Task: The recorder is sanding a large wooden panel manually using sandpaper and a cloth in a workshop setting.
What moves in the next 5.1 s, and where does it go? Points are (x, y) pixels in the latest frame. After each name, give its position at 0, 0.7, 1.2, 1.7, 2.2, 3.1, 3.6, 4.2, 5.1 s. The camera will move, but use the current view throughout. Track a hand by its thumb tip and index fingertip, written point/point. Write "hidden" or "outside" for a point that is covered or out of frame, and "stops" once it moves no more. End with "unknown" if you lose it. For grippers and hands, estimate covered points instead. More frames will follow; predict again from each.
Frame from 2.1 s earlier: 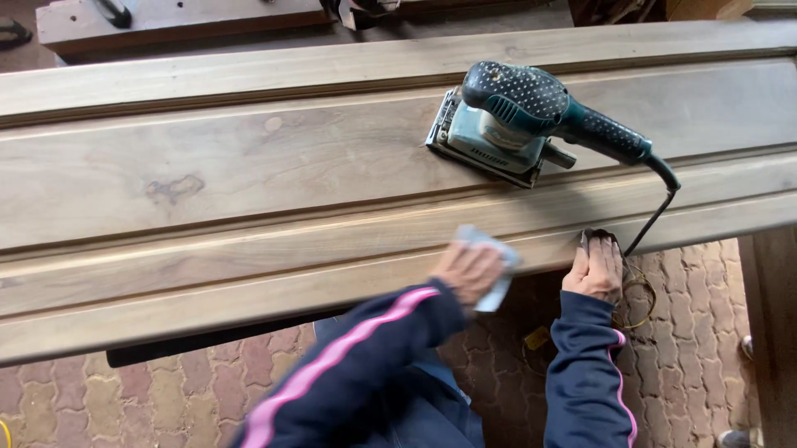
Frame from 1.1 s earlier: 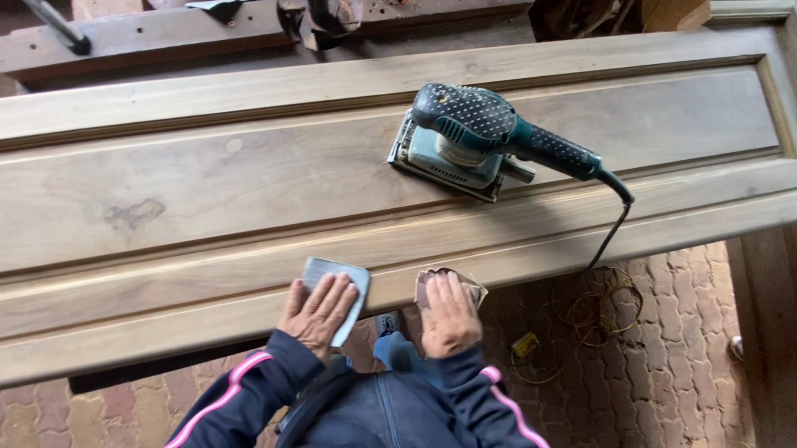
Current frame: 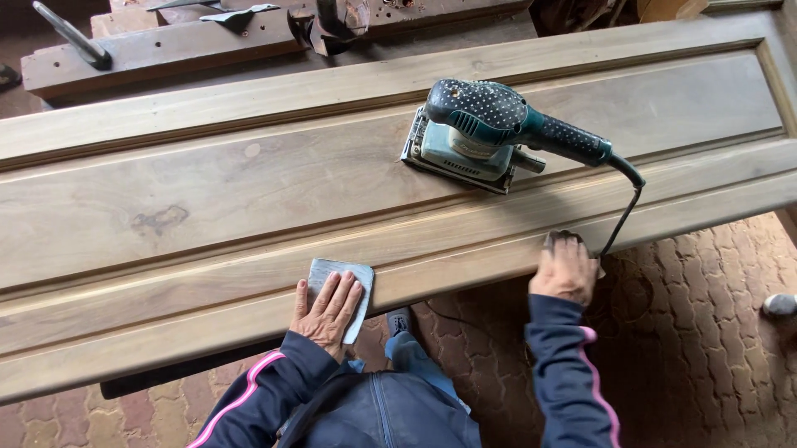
light blue sanding cloth: (341, 294) (338, 294) (343, 291) (501, 264) (392, 286) (305, 291) (273, 284) (269, 280) (264, 276)
dark brown sandpaper piece: (567, 248) (476, 269) (524, 254) (609, 231) (600, 221) (540, 222) (500, 225) (539, 216) (527, 206)
left hand: (347, 330)/(357, 284) (343, 329)/(354, 286) (351, 327)/(358, 281) (491, 289)/(515, 260) (394, 329)/(412, 281) (314, 318)/(323, 277) (304, 311)/(288, 269) (300, 308)/(282, 267) (296, 306)/(278, 264)
right hand: (532, 256)/(534, 255) (461, 282)/(461, 273) (505, 265)/(506, 246) (592, 234)/(601, 224) (580, 227)/(594, 211) (520, 225)/(524, 239) (489, 218)/(486, 232) (516, 210)/(519, 212) (504, 207)/(507, 203)

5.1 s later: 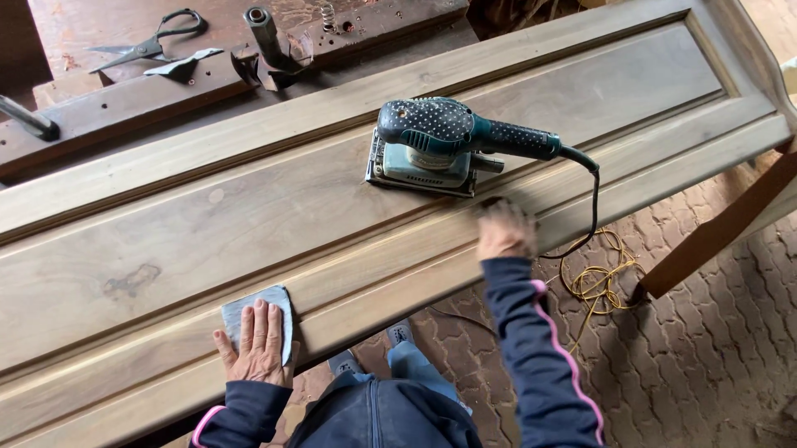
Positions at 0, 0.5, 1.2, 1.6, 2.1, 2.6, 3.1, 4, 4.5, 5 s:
light blue sanding cloth: (259, 322) (262, 321) (258, 322) (261, 326) (261, 328) (262, 331) (261, 328) (374, 300) (408, 279) (383, 298)
dark brown sandpaper piece: (502, 213) (508, 205) (404, 256) (462, 232) (448, 238) (432, 250) (391, 269) (585, 224) (528, 238) (546, 237)
left hand: (296, 346)/(271, 308) (298, 346)/(272, 309) (295, 345)/(270, 308) (298, 346)/(275, 309) (298, 347)/(274, 310) (296, 346)/(272, 310) (297, 347)/(272, 310) (384, 336)/(381, 284) (432, 303)/(414, 262) (418, 305)/(386, 282)
right hand: (481, 217)/(483, 213) (460, 218)/(460, 227) (412, 248)/(412, 245) (452, 232)/(451, 239) (434, 238)/(436, 245) (430, 246)/(432, 259) (385, 267)/(389, 281) (575, 232)/(576, 217) (521, 260)/(514, 247) (529, 255)/(529, 237)

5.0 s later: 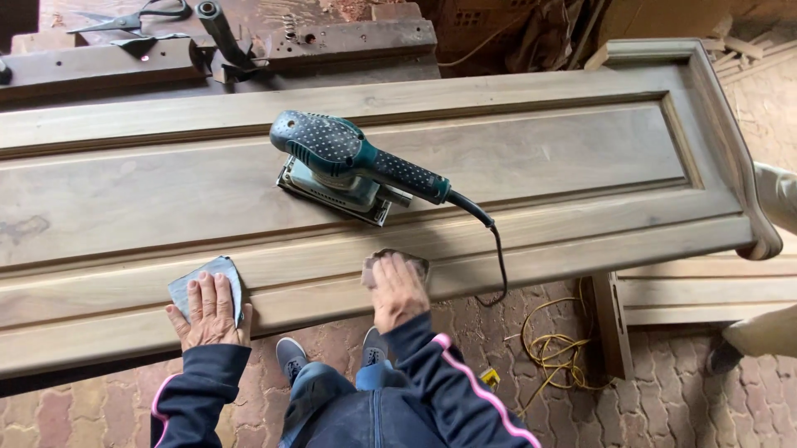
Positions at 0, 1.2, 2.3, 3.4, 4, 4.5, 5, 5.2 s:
light blue sanding cloth: (208, 291) (207, 287) (218, 274) (209, 287) (417, 268) (375, 269) stops
dark brown sandpaper piece: (396, 268) (589, 234) (529, 247) (489, 265) (528, 232) (513, 214) (577, 207) (582, 209)
left hand: (249, 308)/(219, 277) (248, 306)/(216, 276) (256, 300)/(224, 268) (247, 308)/(219, 276) (445, 282)/(431, 253) (410, 275)/(379, 254) stops
right hand: (371, 281)/(379, 264) (576, 231)/(578, 227) (541, 237)/(539, 238) (488, 274)/(489, 251) (531, 256)/(514, 241) (516, 244)/(497, 235) (569, 230)/(564, 219) (574, 229)/(562, 222)

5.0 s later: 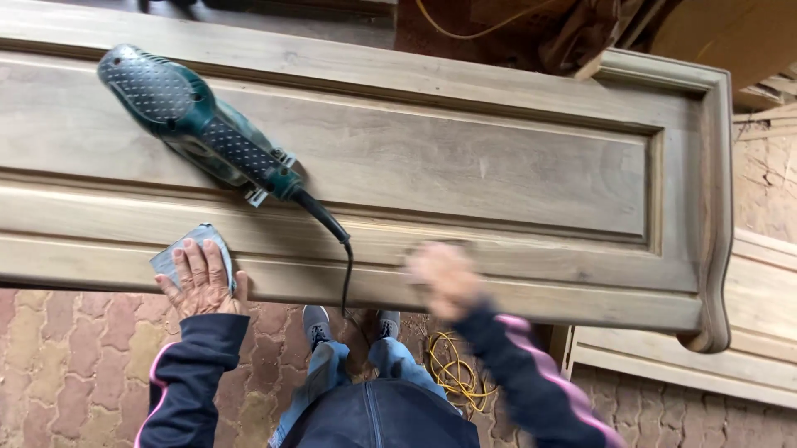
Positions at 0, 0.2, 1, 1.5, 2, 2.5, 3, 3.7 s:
light blue sanding cloth: (194, 258) (196, 260) (206, 258) (199, 251) (262, 295) (578, 280) (493, 268) (572, 279)
dark brown sandpaper piece: (440, 258) (456, 260) (598, 262) (590, 277) (610, 284) (648, 293) (665, 289) (672, 294)
left hand: (244, 275)/(209, 244) (245, 276)/(210, 244) (252, 275)/(215, 244) (246, 271)/(211, 238) (273, 320)/(258, 283) (578, 308)/(597, 272) (511, 296)/(516, 258) (573, 305)/(591, 271)
right hand: (422, 281)/(415, 267) (438, 280)/(425, 269) (576, 259)/(576, 253) (565, 268)/(568, 268) (591, 282)/(601, 272) (622, 299)/(638, 286) (640, 294)/(656, 283) (647, 298)/(662, 287)

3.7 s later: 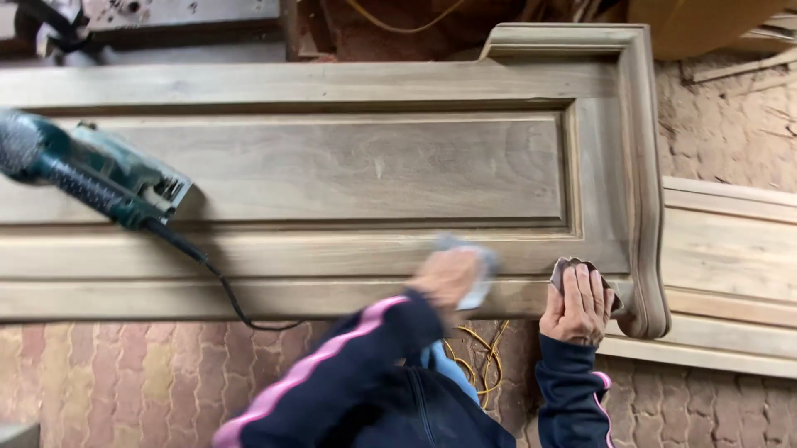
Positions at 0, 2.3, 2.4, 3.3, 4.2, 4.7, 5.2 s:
light blue sanding cloth: (463, 270) (342, 304) (338, 303) (454, 283) (256, 285) stops
dark brown sandpaper piece: (580, 276) hidden (544, 291) (549, 290) (534, 265) (446, 269) (472, 276)
left hand: (468, 298)/(481, 260) (348, 345)/(353, 301) (346, 341)/(355, 296) (450, 307)/(466, 280) (284, 312)/(270, 274) stops

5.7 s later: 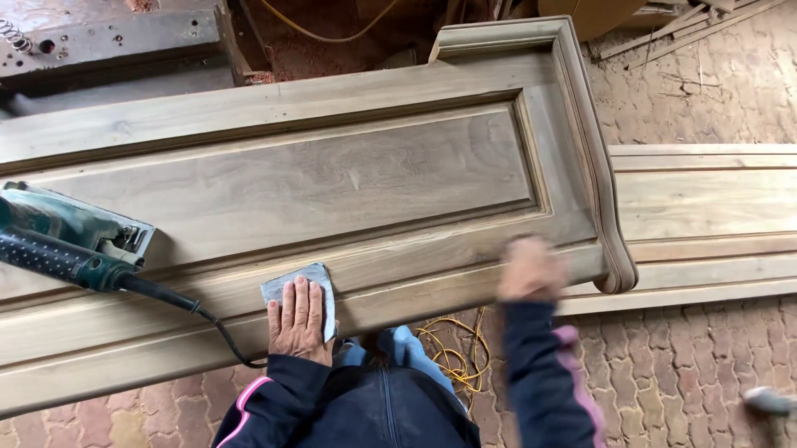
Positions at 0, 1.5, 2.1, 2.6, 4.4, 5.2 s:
light blue sanding cloth: (300, 299) (524, 243) (506, 252) (575, 230) (351, 285) (355, 283)
dark brown sandpaper piece: (528, 250) (610, 255) (620, 254) (615, 255) (451, 263) (580, 234)
left hand: (335, 323)/(314, 286) (513, 265)/(536, 244) (492, 274)/(516, 252) (559, 257)/(582, 234) (355, 322)/(366, 277) (359, 316)/(368, 275)
right hand: (504, 260)/(517, 256) (590, 262)/(605, 250) (604, 260)/(616, 251) (601, 261)/(611, 248) (511, 257)/(523, 257) (551, 241)/(558, 231)

